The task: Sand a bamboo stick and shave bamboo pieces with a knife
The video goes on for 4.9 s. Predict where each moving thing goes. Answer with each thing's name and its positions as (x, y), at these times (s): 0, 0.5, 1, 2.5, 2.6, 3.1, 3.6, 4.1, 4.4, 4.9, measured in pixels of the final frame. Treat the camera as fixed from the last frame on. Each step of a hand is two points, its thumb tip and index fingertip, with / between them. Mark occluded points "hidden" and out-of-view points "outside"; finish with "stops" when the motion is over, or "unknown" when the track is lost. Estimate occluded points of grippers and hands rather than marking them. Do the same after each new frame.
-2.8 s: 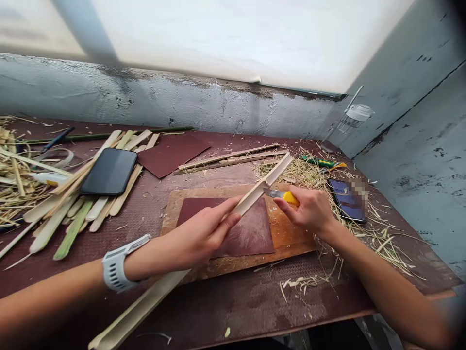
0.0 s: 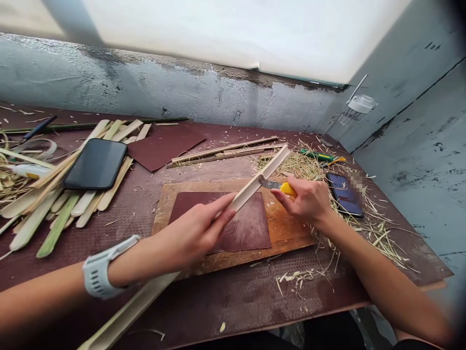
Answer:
long split bamboo strip: (232, 208) (231, 207) (225, 209) (231, 208) (232, 210) (236, 213) (234, 208) (239, 198) (226, 209) (231, 209)
left hand: (238, 213)/(243, 201) (236, 213)/(241, 196) (236, 212)/(241, 199) (237, 214)/(241, 200) (238, 217)/(243, 203) (236, 223)/(241, 200) (239, 213)/(243, 199) (223, 221)/(238, 192) (237, 211)/(240, 196) (226, 222)/(237, 197)
right hand: (271, 193)/(288, 195) (270, 192)/(289, 194) (271, 191)/(291, 192) (278, 192)/(298, 198) (275, 195)/(294, 199) (274, 198)/(293, 199) (275, 192)/(297, 193) (277, 190)/(299, 192) (277, 190)/(297, 195) (278, 194)/(295, 201)

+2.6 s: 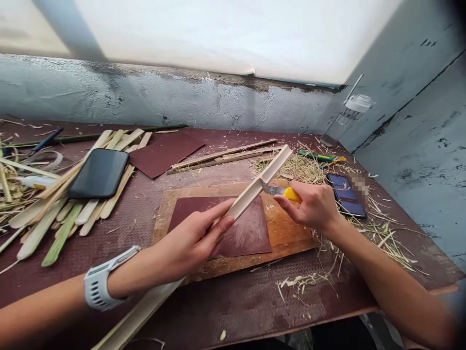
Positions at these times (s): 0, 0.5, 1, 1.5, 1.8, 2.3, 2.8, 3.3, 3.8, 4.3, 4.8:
long split bamboo strip: (230, 215) (234, 218) (232, 212) (237, 203) (224, 213) (229, 214) (216, 206) (216, 205) (212, 203) (214, 204) (230, 213)
yellow utility knife: (290, 193) (289, 197) (289, 188) (291, 187) (292, 187) (291, 192) (285, 185) (287, 185) (286, 175) (293, 165) (286, 192)
left hand: (236, 221)/(241, 207) (233, 227)/(239, 204) (236, 218)/(241, 203) (221, 226)/(236, 196) (234, 215)/(239, 200) (224, 227)/(235, 201) (232, 205)/(233, 191) (233, 203)/(234, 193) (231, 198)/(231, 191) (231, 201)/(232, 191) (235, 218)/(241, 203)
right hand: (274, 198)/(293, 201) (272, 201)/(292, 201) (273, 195)/(296, 195) (275, 193)/(298, 194) (275, 192)/(296, 197) (276, 197)/(294, 203) (278, 191)/(280, 188) (285, 179)/(282, 185) (287, 177)/(284, 180) (298, 171)/(295, 179) (277, 198)/(277, 185)

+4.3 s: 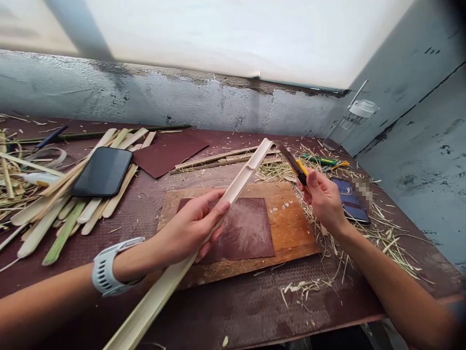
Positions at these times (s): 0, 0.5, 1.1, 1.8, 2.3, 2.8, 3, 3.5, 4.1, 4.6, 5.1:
long split bamboo strip: (219, 206) (235, 216) (238, 218) (240, 217) (237, 217) (244, 217) (241, 219) (239, 215) (237, 218) (232, 212) (242, 218)
yellow utility knife: (299, 169) (291, 195) (293, 200) (294, 196) (314, 185) (292, 201) (292, 198) (296, 196) (291, 197) (316, 176) (293, 201)
left hand: (237, 204)/(236, 193) (241, 221)/(246, 206) (239, 226)/(246, 204) (240, 224)/(247, 204) (235, 227)/(242, 203) (231, 234)/(247, 206) (233, 233)/(243, 207) (233, 228)/(244, 203) (231, 230)/(240, 208) (224, 226)/(234, 205) (234, 232)/(246, 208)
right hand: (304, 175)/(300, 183) (282, 201)/(282, 188) (278, 202)/(286, 201) (277, 200)/(290, 200) (303, 181)/(312, 188) (277, 203)/(290, 205) (275, 201)/(288, 202) (283, 197)/(294, 201) (276, 199)/(287, 198) (296, 179)/(308, 186) (274, 204)/(286, 204)

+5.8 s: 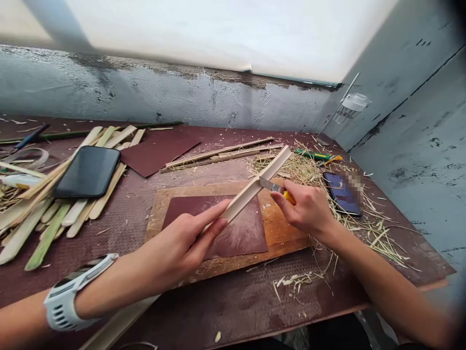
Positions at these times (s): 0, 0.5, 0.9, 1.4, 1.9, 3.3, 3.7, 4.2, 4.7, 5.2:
yellow utility knife: (286, 193) (283, 197) (283, 197) (286, 191) (283, 188) (281, 192) (293, 185) (283, 192) (295, 185) (279, 196)
left hand: (222, 226)/(230, 201) (223, 227)/(235, 202) (222, 227)/(239, 200) (222, 225)/(236, 201) (218, 219)/(233, 196) (222, 226)/(234, 203) (226, 223)/(236, 201) (228, 219)/(235, 202) (223, 222)/(234, 198) (221, 230)/(234, 203)
right hand: (271, 196)/(279, 197) (269, 200)/(282, 203) (267, 202)/(281, 206) (270, 196)/(284, 197) (268, 191)/(283, 193) (264, 194)/(277, 195) (282, 183)/(293, 192) (266, 197)/(278, 195) (281, 186)/(293, 192) (268, 193)/(281, 197)

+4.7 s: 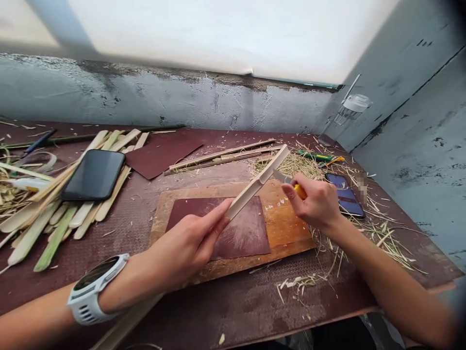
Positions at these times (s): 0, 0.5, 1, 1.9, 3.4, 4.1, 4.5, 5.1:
long split bamboo strip: (231, 212) (236, 214) (207, 243) (195, 242) (209, 219) (230, 213) (224, 209) (230, 210)
yellow utility knife: (297, 187) (281, 198) (307, 177) (312, 176) (289, 191) (273, 209) (273, 206) (271, 213)
left hand: (226, 224)/(237, 199) (224, 232)/(237, 205) (234, 216)/(239, 207) (217, 193)/(245, 215) (221, 196)/(229, 188) (232, 217)/(234, 220) (226, 214)/(225, 223) (226, 215)/(229, 218)
right hand: (283, 187)/(295, 194) (270, 195)/(283, 199) (290, 174)/(298, 181) (289, 175)/(290, 176) (279, 198)/(283, 195) (263, 214)/(269, 210) (262, 212)/(272, 212) (259, 218)/(270, 218)

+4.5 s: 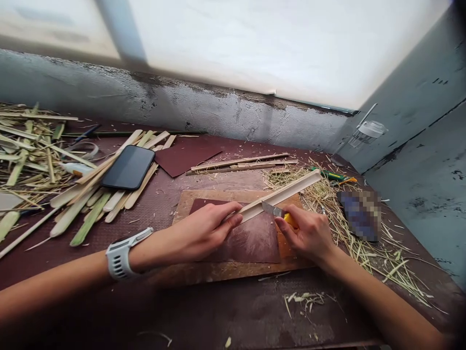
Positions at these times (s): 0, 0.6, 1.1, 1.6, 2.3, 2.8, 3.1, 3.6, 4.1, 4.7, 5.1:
long split bamboo strip: (244, 213) (248, 214) (245, 213) (248, 217) (246, 207) (246, 206) (244, 213) (248, 212) (250, 205) (245, 213) (247, 210)
yellow utility knife: (287, 217) (286, 223) (288, 225) (286, 226) (288, 213) (287, 212) (284, 220) (286, 220) (288, 211) (319, 196) (287, 217)
left hand: (246, 217)/(242, 227) (246, 218)/(246, 222) (244, 219)/(235, 227) (242, 226)/(236, 233) (241, 215)/(236, 221) (242, 212)/(237, 219) (244, 217)/(240, 227) (243, 220)/(247, 216) stops
right hand: (276, 221)/(286, 223) (274, 226)/(284, 228) (274, 228)/(287, 232) (274, 228)/(286, 233) (275, 215)/(290, 219) (273, 214)/(288, 218) (272, 220)/(285, 225) (274, 222)/(287, 226) (275, 214)/(290, 217) (301, 192)/(310, 204) (274, 220)/(286, 226)

